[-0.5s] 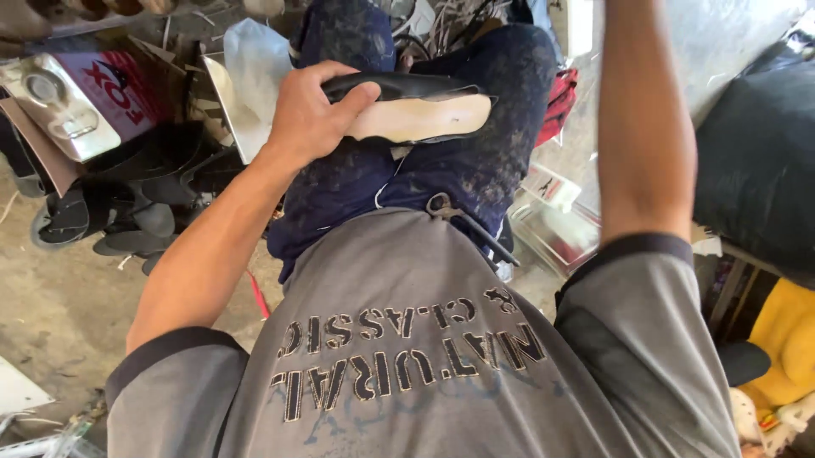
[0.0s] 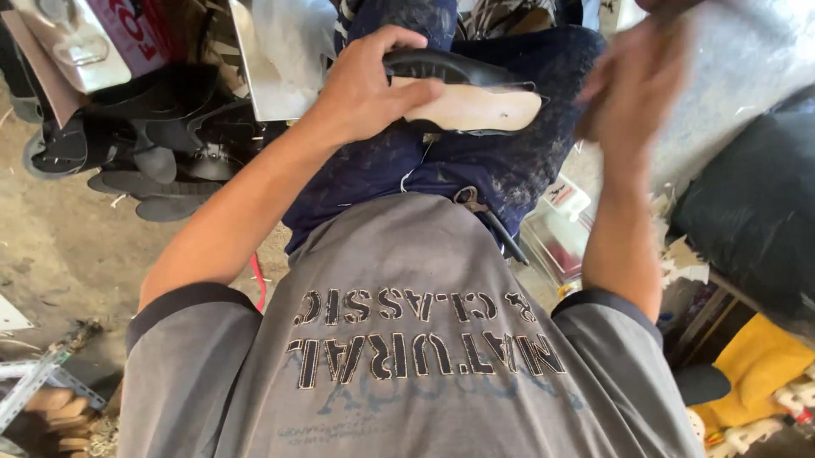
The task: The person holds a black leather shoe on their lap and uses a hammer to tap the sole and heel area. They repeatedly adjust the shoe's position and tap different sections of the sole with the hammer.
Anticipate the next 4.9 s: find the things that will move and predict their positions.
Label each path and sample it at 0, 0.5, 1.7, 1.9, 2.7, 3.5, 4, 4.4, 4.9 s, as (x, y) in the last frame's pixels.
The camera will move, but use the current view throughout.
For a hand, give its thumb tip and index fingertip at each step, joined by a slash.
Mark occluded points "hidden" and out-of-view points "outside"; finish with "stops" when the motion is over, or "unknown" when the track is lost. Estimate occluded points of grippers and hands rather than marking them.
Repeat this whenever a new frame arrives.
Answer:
black leather shoe on wooden last: (458, 94) (447, 86) (455, 28) (489, 57) (491, 145) (520, 119) (524, 136) (497, 129) (454, 119)
metal pincers with black handles: (490, 221) (490, 221) (490, 221) (490, 221) (515, 225) (554, 184) (549, 165) (564, 177) (535, 183)
cobbler's hammer: (675, 25) (521, 110) hidden hidden hidden hidden hidden hidden hidden
left hand: (431, 81)/(423, 47) (414, 91)/(412, 46) (462, 43)/outside outside (450, 164)/(533, 111) (555, 79)/(534, 82) (537, 112)/(517, 108) (498, 155)/(524, 108) (479, 143)/(516, 98)
right hand: (645, 25)/(642, 1) (487, 113)/(485, 107) unknown

